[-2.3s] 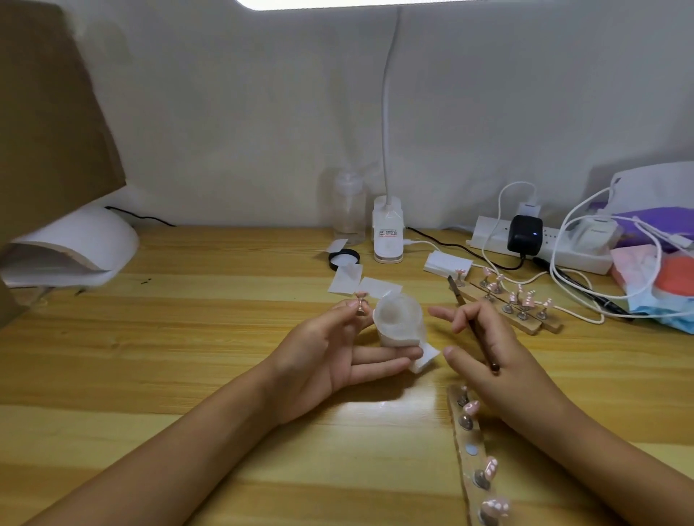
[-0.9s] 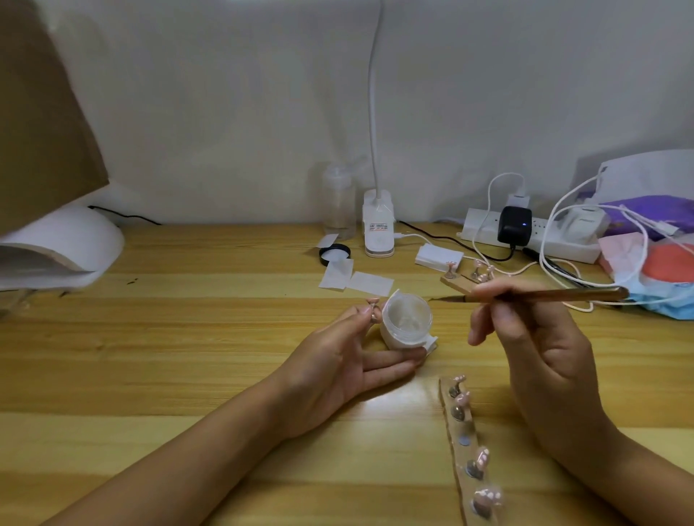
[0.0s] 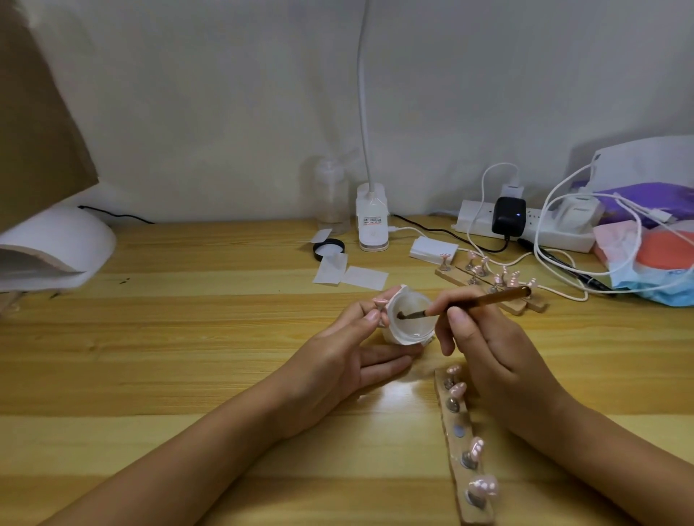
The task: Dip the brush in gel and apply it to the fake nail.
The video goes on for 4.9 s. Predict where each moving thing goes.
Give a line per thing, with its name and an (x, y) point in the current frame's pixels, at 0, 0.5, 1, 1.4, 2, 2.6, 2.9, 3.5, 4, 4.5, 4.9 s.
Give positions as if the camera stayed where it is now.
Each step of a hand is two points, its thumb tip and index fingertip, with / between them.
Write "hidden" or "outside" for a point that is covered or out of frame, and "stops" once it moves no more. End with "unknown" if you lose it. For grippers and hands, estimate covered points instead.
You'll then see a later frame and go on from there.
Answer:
brown-handled nail brush: (466, 304) (463, 331) (496, 294) (511, 286) (521, 288) (523, 292) (514, 287) (511, 279) (509, 276) (497, 274) (494, 281)
pink dotted fake nail on metal stand: (382, 309) (379, 308) (365, 300) (360, 296) (359, 295) (358, 294) (356, 297) (359, 290) (387, 308) (390, 304) (397, 319)
left hand: (384, 312)/(406, 299) (384, 312)/(402, 310) (378, 305)/(393, 318) (372, 298)/(382, 315) (374, 297)/(384, 314) (372, 292)/(383, 308) (366, 301)/(370, 299) (369, 295)/(375, 295) (388, 318)/(387, 311) (393, 319)/(391, 311) (401, 335)/(396, 332)
right hand: (452, 310)/(425, 310) (445, 327)/(428, 340) (480, 285)/(451, 299) (504, 272)/(476, 285) (506, 284)/(493, 282) (512, 290)/(497, 290) (508, 276)/(498, 288) (515, 270)/(482, 274) (498, 273)/(482, 268) (488, 280)/(468, 277) (490, 285)/(471, 284)

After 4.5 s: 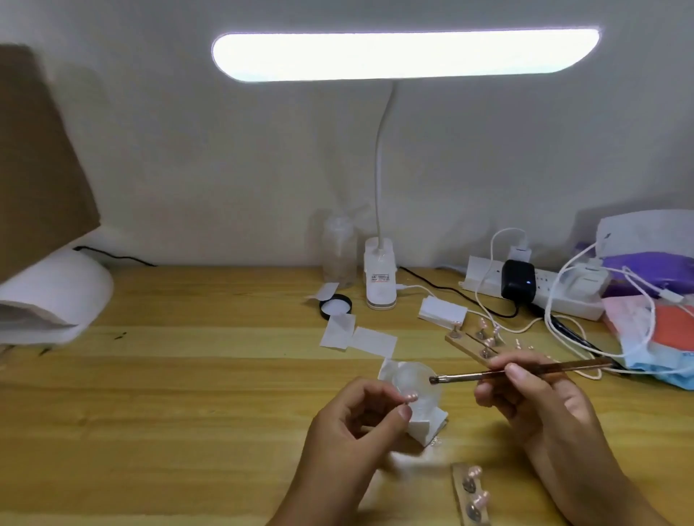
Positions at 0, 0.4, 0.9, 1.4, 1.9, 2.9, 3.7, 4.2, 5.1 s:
brown-handled nail brush: (520, 371) (518, 379) (527, 390) (516, 392) (519, 399) (525, 396) (529, 399) (522, 403) (532, 393)
pink dotted fake nail on metal stand: (410, 400) (416, 417) (421, 427) (428, 429) (432, 430) (425, 426) (429, 431) (428, 436) (436, 439)
left hand: (414, 420)/(410, 407) (421, 436)/(416, 432) (427, 441)/(432, 435) (432, 445)/(440, 437) (434, 443)/(438, 439) (439, 445)/(427, 446) (438, 447)/(431, 446) (435, 449)/(430, 452) (437, 456)/(437, 452)
right hand: (510, 374)/(490, 372) (511, 379)/(494, 383) (515, 387)/(496, 394) (519, 400)/(491, 391) (512, 404)/(493, 400) (511, 393)/(491, 401) (515, 393)/(495, 406) (504, 398)/(487, 412) (508, 402)/(504, 398)

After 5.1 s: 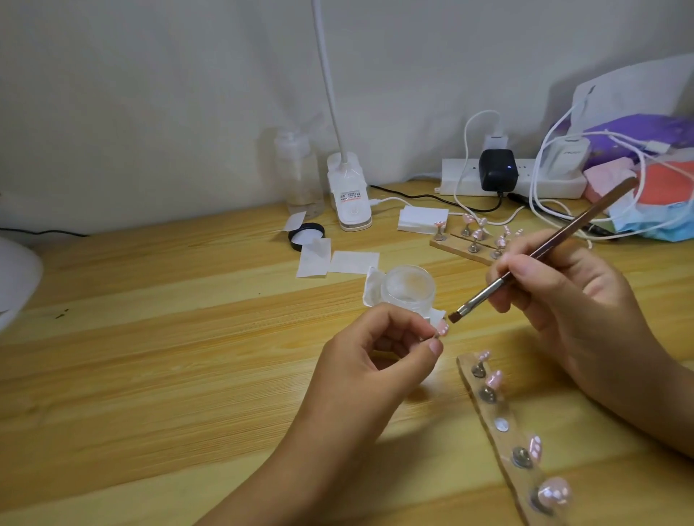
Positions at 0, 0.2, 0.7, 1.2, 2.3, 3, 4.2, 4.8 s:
brown-handled nail brush: (541, 251) (539, 261) (537, 254) (546, 268) (544, 264) (540, 264) (535, 256) (533, 258)
pink dotted fake nail on metal stand: (439, 330) (437, 334) (439, 332) (439, 333) (437, 331) (433, 325) (505, 410) (500, 409)
left hand: (443, 346)/(442, 342) (441, 345)/(443, 346) (440, 345)/(446, 345) (445, 346)/(446, 347) (438, 343)/(443, 340) (437, 343)/(435, 346) (510, 413)/(494, 414) (526, 450)/(526, 441)
right hand: (514, 268)/(509, 266) (504, 286)/(502, 276) (499, 275)/(490, 267) (514, 292)/(514, 284) (508, 288)/(509, 285) (505, 286)/(499, 282) (506, 267)/(500, 264) (500, 271)/(489, 260)

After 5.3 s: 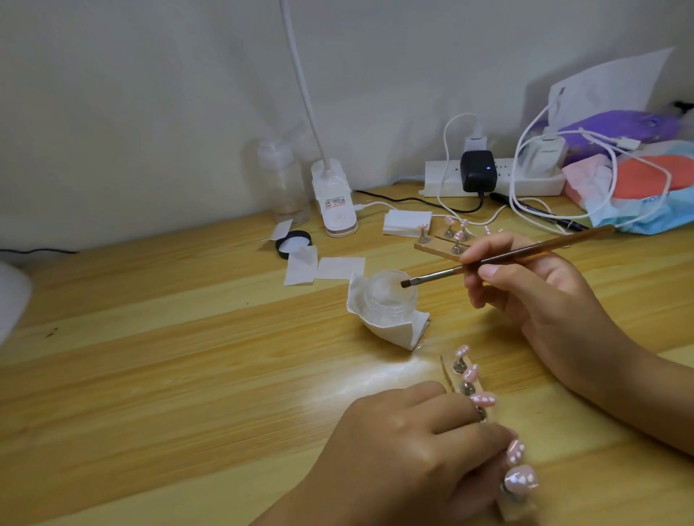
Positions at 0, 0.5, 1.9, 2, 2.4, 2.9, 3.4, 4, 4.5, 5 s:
brown-handled nail brush: (506, 257) (512, 254) (521, 254) (519, 254) (510, 264) (485, 298) (524, 260) (520, 273) (527, 272) (517, 249)
clear gel jar wrapped in tissue: (387, 302) (387, 302) (393, 297) (392, 298) (403, 300) (413, 304) (387, 295) stops
pink dotted fake nail on metal stand: (512, 452) (364, 301) (344, 280) (344, 281) (361, 288) (373, 294) (340, 287) (341, 289) (332, 280) (431, 352)
left hand: (512, 436)/(506, 439) (388, 320)/(401, 311) (365, 284)/(373, 289) (365, 288)/(374, 295) (379, 291)/(390, 299) (379, 306)/(402, 287) (357, 291)/(367, 292) (362, 291)/(374, 293) (358, 278)/(366, 284) (440, 368)/(442, 359)
right hand: (480, 272)/(463, 264) (485, 269)/(463, 262) (492, 264)/(467, 263) (491, 265)/(466, 264) (479, 275)/(455, 282) (445, 302)/(426, 311) (489, 271)/(470, 286) (484, 278)/(460, 278) (489, 276)/(472, 291) (502, 248)/(491, 247)

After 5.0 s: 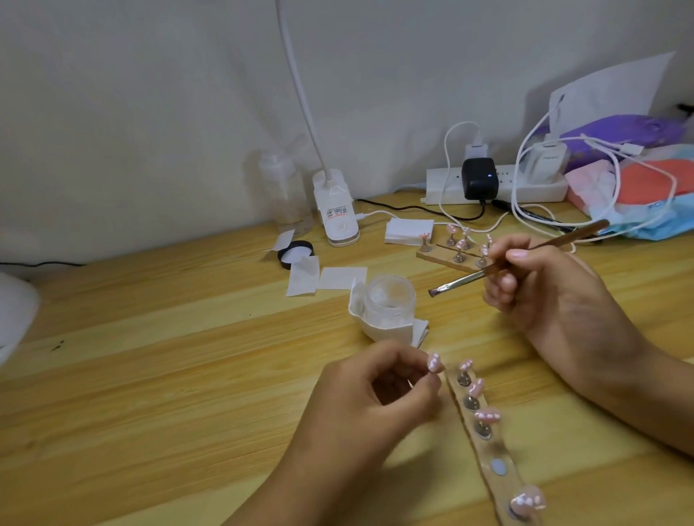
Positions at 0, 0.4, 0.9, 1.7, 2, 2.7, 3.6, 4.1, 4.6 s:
brown-handled nail brush: (518, 259) (509, 276) (511, 276) (513, 278) (510, 279) (509, 280) (514, 304) (509, 284) (510, 287)
pink dotted fake nail on metal stand: (434, 364) (429, 353) (425, 346) (418, 343) (416, 344) (411, 340) (418, 344) stops
left hand: (443, 381)/(445, 371) (428, 369)/(442, 361) (428, 363)/(427, 358) (422, 361)/(422, 354) (422, 364)/(416, 363) (419, 361)/(418, 358) (419, 360)/(413, 356) (421, 361)/(424, 356) (422, 363)/(425, 358)
right hand: (504, 258)/(492, 258) (494, 273)/(484, 284) (494, 277)/(486, 288) (495, 283)/(484, 289) (484, 286)/(471, 296) (484, 288)/(469, 295) (493, 312)/(482, 321) (488, 290)/(479, 301) (485, 289)/(481, 304)

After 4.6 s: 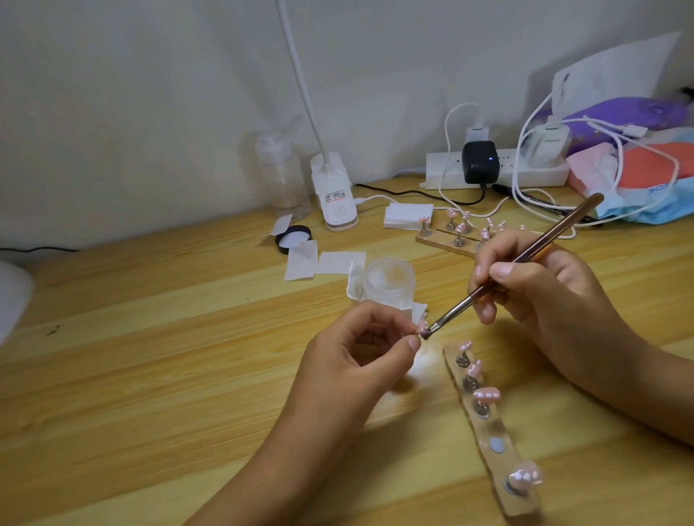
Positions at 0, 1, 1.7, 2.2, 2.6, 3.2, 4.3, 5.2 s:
brown-handled nail brush: (512, 267) (517, 250) (520, 259) (522, 248) (499, 253) (503, 250) (501, 253) (504, 243)
left hand: (422, 344)/(425, 339) (420, 342)/(420, 339) (418, 341)/(416, 341) (415, 339)/(413, 341) (416, 341)/(416, 338) (417, 342)/(417, 339) (420, 341)/(416, 336) (437, 339)/(418, 338)
right hand: (486, 270)/(482, 284) (493, 253)/(484, 261) (500, 265)/(483, 270) (498, 255)/(474, 259) (479, 264)/(468, 265) (479, 257)/(472, 264) (474, 262)/(468, 266) (481, 248)/(468, 252)

